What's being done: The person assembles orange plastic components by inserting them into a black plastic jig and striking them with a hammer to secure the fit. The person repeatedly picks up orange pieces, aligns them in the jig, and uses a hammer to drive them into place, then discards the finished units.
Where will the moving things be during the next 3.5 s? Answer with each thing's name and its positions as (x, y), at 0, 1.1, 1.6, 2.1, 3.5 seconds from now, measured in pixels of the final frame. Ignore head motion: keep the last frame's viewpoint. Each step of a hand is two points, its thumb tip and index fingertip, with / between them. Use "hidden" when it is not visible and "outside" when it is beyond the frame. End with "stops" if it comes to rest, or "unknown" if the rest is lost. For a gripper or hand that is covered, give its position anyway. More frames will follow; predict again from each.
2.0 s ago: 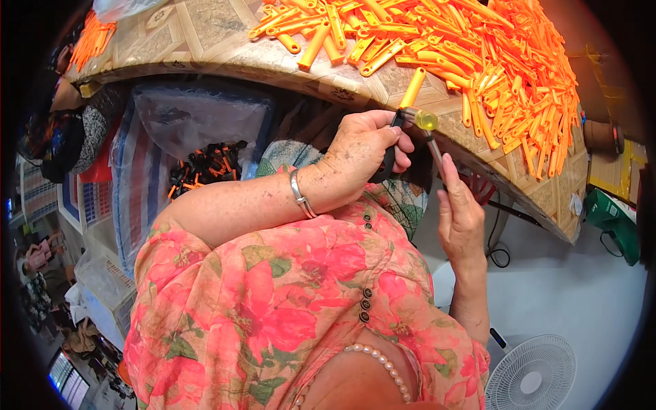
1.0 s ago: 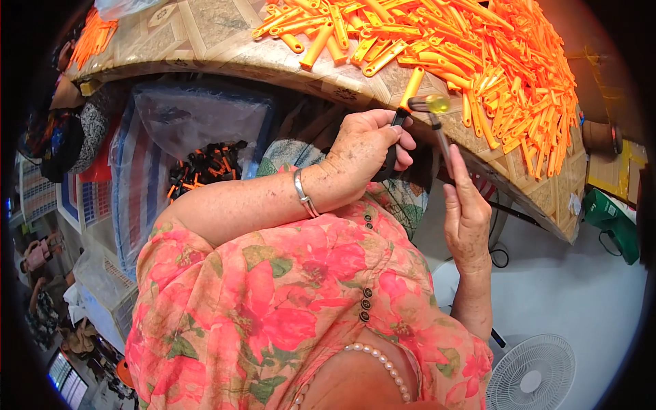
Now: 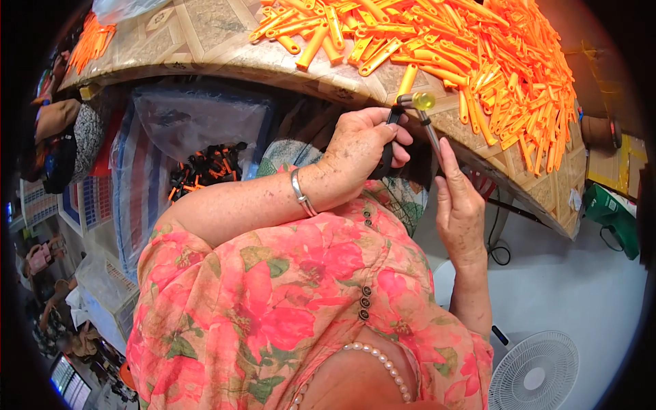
small hammer with yellow tip: (433, 137) (430, 141) (443, 141) (566, 191) (555, 180)
black pasta spoon with orange handle: (394, 116) (389, 116) (390, 116) (415, 108) (407, 147)
left hand: (398, 127)/(407, 124) (395, 126)/(405, 123) (394, 125)/(403, 122) (417, 117)/(434, 121) (412, 146)/(421, 157)
right hand: (437, 178)/(443, 140) (439, 179)/(449, 146) (444, 178)/(461, 142) (555, 195)/(569, 191) (460, 124)/(467, 112)

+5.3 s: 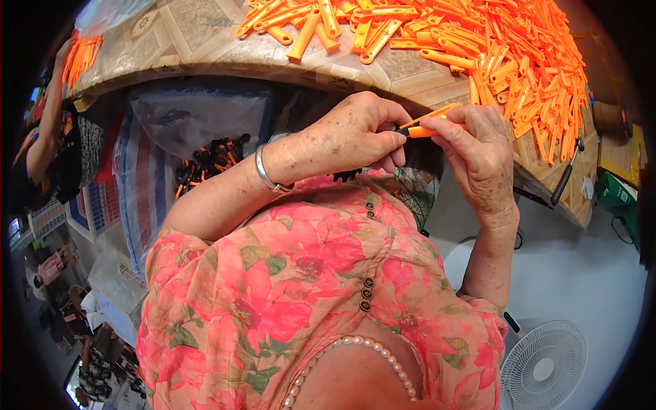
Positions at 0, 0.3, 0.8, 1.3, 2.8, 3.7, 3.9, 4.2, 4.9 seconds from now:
small hammer with yellow tip: (568, 169) (568, 169) (568, 169) (568, 169) (568, 169) (568, 169) (569, 157) (586, 164) (441, 120)
black pasta spoon with orange handle: (402, 131) (398, 139) (402, 145) (401, 149) (401, 158) (382, 119) (385, 116) (392, 107) (396, 99)
orange plastic handle cover: (426, 131) (429, 138) (435, 141) (434, 147) (418, 161) (409, 93) (410, 89) (413, 79) (411, 66)
left hand: (404, 137)/(412, 140) (399, 145)/(407, 150) (401, 152)/(410, 149) (402, 156)/(410, 153) (387, 162)/(390, 157) (384, 121)/(395, 126) (388, 121)/(400, 122) (394, 114)/(407, 117) (400, 104)/(408, 115)
right hand: (441, 138)/(433, 117) (428, 150)/(423, 127) (440, 156)/(428, 131) (439, 159)/(424, 136) (407, 164)/(415, 159) (575, 166)/(584, 160) (558, 164)/(569, 162) (568, 174)/(581, 163) (451, 162)/(452, 125)

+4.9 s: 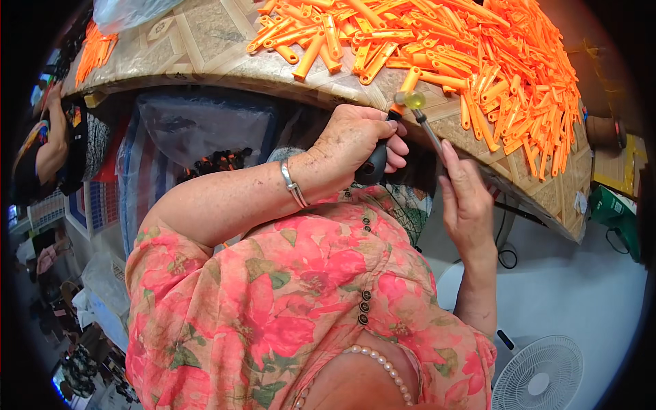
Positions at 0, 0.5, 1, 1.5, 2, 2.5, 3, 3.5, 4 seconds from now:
small hammer with yellow tip: (433, 137) (438, 135) (437, 142) (529, 160) (573, 191) (572, 181) (567, 188) stops
black pasta spoon with orange handle: (392, 118) (392, 118) (392, 117) (386, 126) (185, 166) hidden hidden hidden hidden
orange plastic handle cover: (407, 87) (406, 89) (405, 88) (408, 95) (171, 153) hidden hidden hidden hidden
black pasta spoon head: hidden hidden hidden hidden outside outside outside (427, 15) (407, 106)
left hand: (395, 123)/(403, 134) (395, 122)/(403, 131) (396, 121)/(403, 132) (386, 131)/(394, 139) (178, 158)/(193, 166) (189, 85)/(176, 67) outside (411, 21)/(417, 9) (416, 121)/(426, 110)
right hand: (443, 178)/(443, 142) (447, 175)/(452, 140) (439, 185)/(450, 146) (506, 175)/(526, 153) (560, 199)/(574, 191) (561, 185)/(576, 178) (492, 146)/(493, 122) (461, 133)/(465, 112) (430, 144)/(434, 115)

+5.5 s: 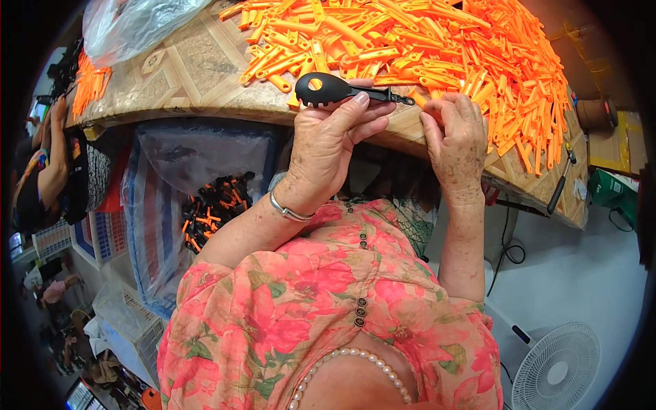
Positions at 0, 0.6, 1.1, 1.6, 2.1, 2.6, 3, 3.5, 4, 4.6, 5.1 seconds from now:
black pasta spoon head: (346, 91) (343, 92) (372, 105) (381, 112) (382, 115) (384, 120) (389, 119) (405, 140) hidden hidden hidden
orange plastic handle half: (422, 101) (428, 126) (458, 128) (439, 150) (444, 158) (446, 165) (438, 174) (448, 186) (427, 183) stops
left hand: (359, 95)/(367, 89) (354, 96)/(366, 93) (388, 113)/(396, 102) (406, 131)/(411, 117) (409, 138)/(413, 125) (415, 150)/(418, 134) (420, 166)/(422, 149) (393, 131)/(411, 144) (407, 202)/(394, 180) (398, 187)/(387, 174) (397, 190)/(389, 181)
right hand: (423, 112)/(432, 104) (422, 139)/(431, 125) (448, 132)/(459, 122) (429, 150)/(435, 127) (428, 153)/(442, 142) (425, 157)/(439, 147) (421, 162)/(429, 163) (437, 188)/(442, 191) (424, 185)/(427, 185) (412, 182)/(412, 179) (412, 182)/(421, 179)

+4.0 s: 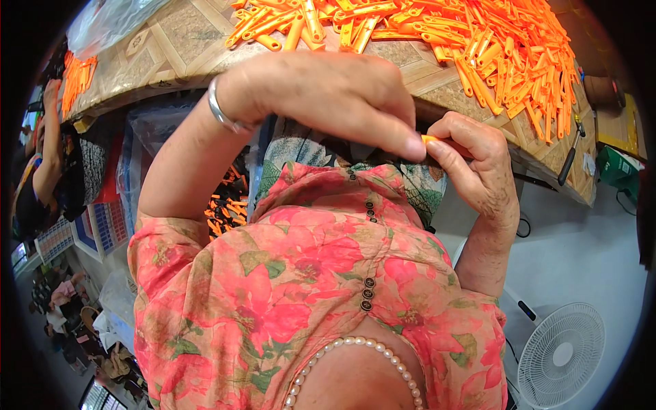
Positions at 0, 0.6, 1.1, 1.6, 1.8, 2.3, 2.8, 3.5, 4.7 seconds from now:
small hammer with yellow tip: (573, 150) (573, 150) (573, 150) (574, 137) (579, 149) (443, 114) (431, 111) (431, 119) (435, 118)
black pasta spoon head: hidden hidden hidden hidden (384, 124) (374, 136) (377, 133) stops
orange plastic handle half: (435, 141) (432, 144) (434, 143) (408, 88) (409, 79) (399, 68) (396, 66) stops
left hand: (414, 160)/(398, 139) (403, 147)/(390, 133) (401, 151)/(392, 141) (392, 112)/(394, 125) (399, 103)/(400, 122) (393, 87)/(398, 110) (391, 103)/(400, 104) (392, 100)/(401, 104) (390, 96)/(399, 102)
right hand: (431, 144)/(435, 144) (418, 142)/(417, 138) (417, 141)/(428, 139) (562, 146)/(570, 143) (574, 158)/(585, 153) (449, 162)/(456, 117) (441, 160)/(440, 116) (442, 164)/(442, 122) (444, 161)/(447, 118)

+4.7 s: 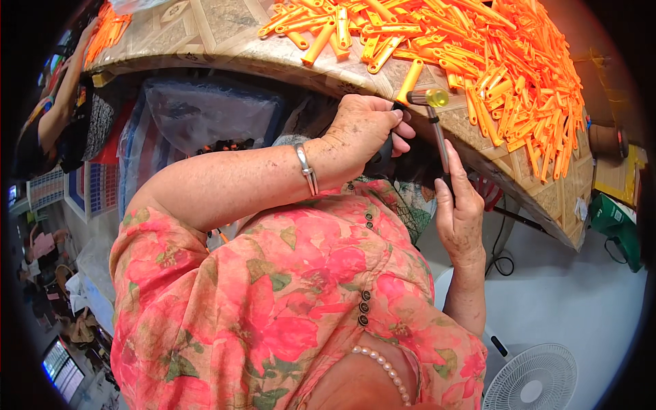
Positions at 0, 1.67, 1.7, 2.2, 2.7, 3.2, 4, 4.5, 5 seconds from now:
small hammer with yellow tip: (440, 138) (431, 129) (430, 128) (570, 196) (569, 188) (562, 182) stops
black pasta spoon head: (387, 143) (386, 146) (386, 145) (406, 124) (436, 142) (415, 105) (381, 58) (376, 59) (408, 53)
orange plastic handle half: (410, 82) (413, 78) (412, 77) (438, 92) (485, 145) (477, 168) (433, 114) (432, 107) (422, 127)
orange plastic handle cover: hidden hidden hidden hidden hidden hidden hidden (507, 90) (439, 100)
left hand: (401, 112)/(409, 120) (404, 111)/(411, 118) (404, 111)/(412, 118) (419, 130)/(427, 131) (437, 152)/(442, 130) (428, 155)/(450, 133) (406, 75)/(419, 77) (403, 75)/(415, 75) (412, 79)/(428, 88)
right hand: (441, 182)/(450, 141) (442, 169)/(449, 128) (437, 169)/(441, 129) (553, 201)/(568, 195) (555, 197)/(570, 189) (473, 169)/(467, 149) (485, 110)/(493, 97) (497, 78)/(507, 79) (443, 112)/(446, 98)

